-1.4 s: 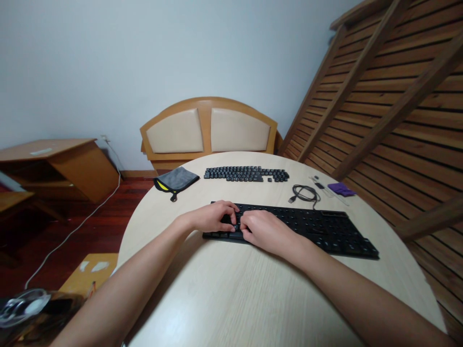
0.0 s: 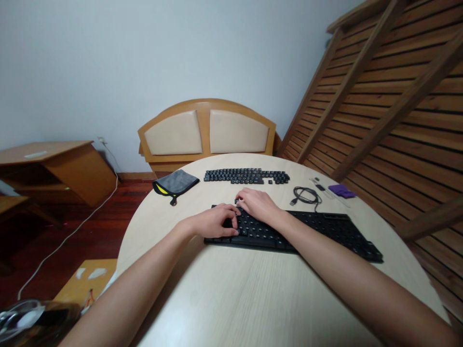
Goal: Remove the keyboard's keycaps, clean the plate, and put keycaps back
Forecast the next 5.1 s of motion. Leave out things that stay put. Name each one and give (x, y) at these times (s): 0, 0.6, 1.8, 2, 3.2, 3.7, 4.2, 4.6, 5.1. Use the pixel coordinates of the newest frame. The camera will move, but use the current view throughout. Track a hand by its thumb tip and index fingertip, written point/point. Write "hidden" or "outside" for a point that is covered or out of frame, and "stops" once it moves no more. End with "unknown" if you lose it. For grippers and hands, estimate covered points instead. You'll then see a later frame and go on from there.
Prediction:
black keycap: (237, 201) (250, 229) (248, 232) (248, 233) (248, 233) (248, 233) hidden hidden hidden
black keycap: hidden hidden hidden hidden hidden hidden (233, 182) (231, 182) (239, 195)
left hand: (238, 235)/(235, 232) (248, 233)/(251, 229) (246, 234)/(248, 234) stops
right hand: (240, 202)/(238, 200) (253, 229)/(251, 230) (255, 235)/(254, 239) (255, 235)/(255, 238) (254, 235)/(253, 239) (254, 234)/(253, 236) (247, 198)/(243, 193) (233, 191)/(230, 183) (242, 196)/(239, 197)

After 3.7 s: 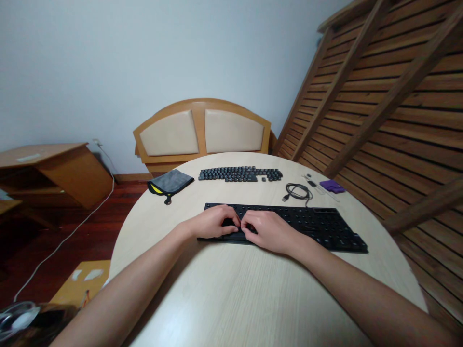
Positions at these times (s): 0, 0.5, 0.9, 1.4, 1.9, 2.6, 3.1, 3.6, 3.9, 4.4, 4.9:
black keycap: hidden (227, 180) (225, 180) (232, 193) (246, 212) (247, 213) (246, 225) (246, 227) (246, 227) stops
left hand: (236, 230)/(240, 229) (237, 231)/(239, 230) (237, 231)/(239, 230) (238, 231)/(239, 230) (244, 224)/(244, 220) (246, 216)/(246, 218) (241, 226)/(241, 227) (242, 225)/(241, 227) (242, 225)/(241, 228) (242, 229)/(242, 229) (243, 237)/(243, 229)
right hand: (247, 229)/(245, 232) (240, 195)/(236, 191) (227, 189)/(224, 182) (236, 194)/(233, 195) (249, 216)/(248, 210) (247, 217)/(247, 215) (249, 224)/(247, 223) (251, 228)/(247, 228) (250, 229)/(248, 230) (253, 230)/(251, 235) (254, 231)/(252, 235)

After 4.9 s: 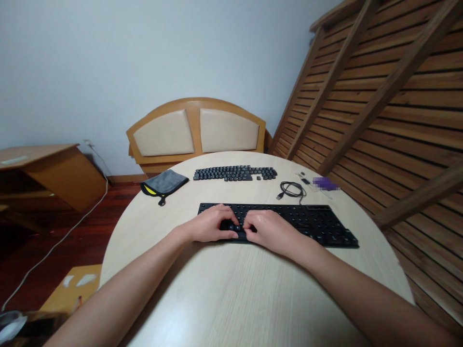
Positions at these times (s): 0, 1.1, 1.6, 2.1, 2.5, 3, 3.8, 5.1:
black keyboard: (272, 225) (264, 225) (258, 227) stops
black keycap: (226, 179) (226, 179) (226, 179) (225, 179) (225, 184) (245, 205) (242, 214) (238, 220)
left hand: (238, 236)/(238, 228) (233, 248)/(237, 208) (227, 253)/(231, 208) (227, 254)/(232, 208) (227, 251)/(232, 208) (234, 221)/(237, 205) (239, 218)/(240, 215) (236, 224)/(240, 220)
right hand: (249, 230)/(247, 234) (251, 251)/(241, 211) (240, 199)/(239, 190) (225, 185)/(225, 181) (227, 188)/(224, 186) (245, 208)/(244, 204) (241, 222)/(240, 212) (252, 252)/(241, 214)

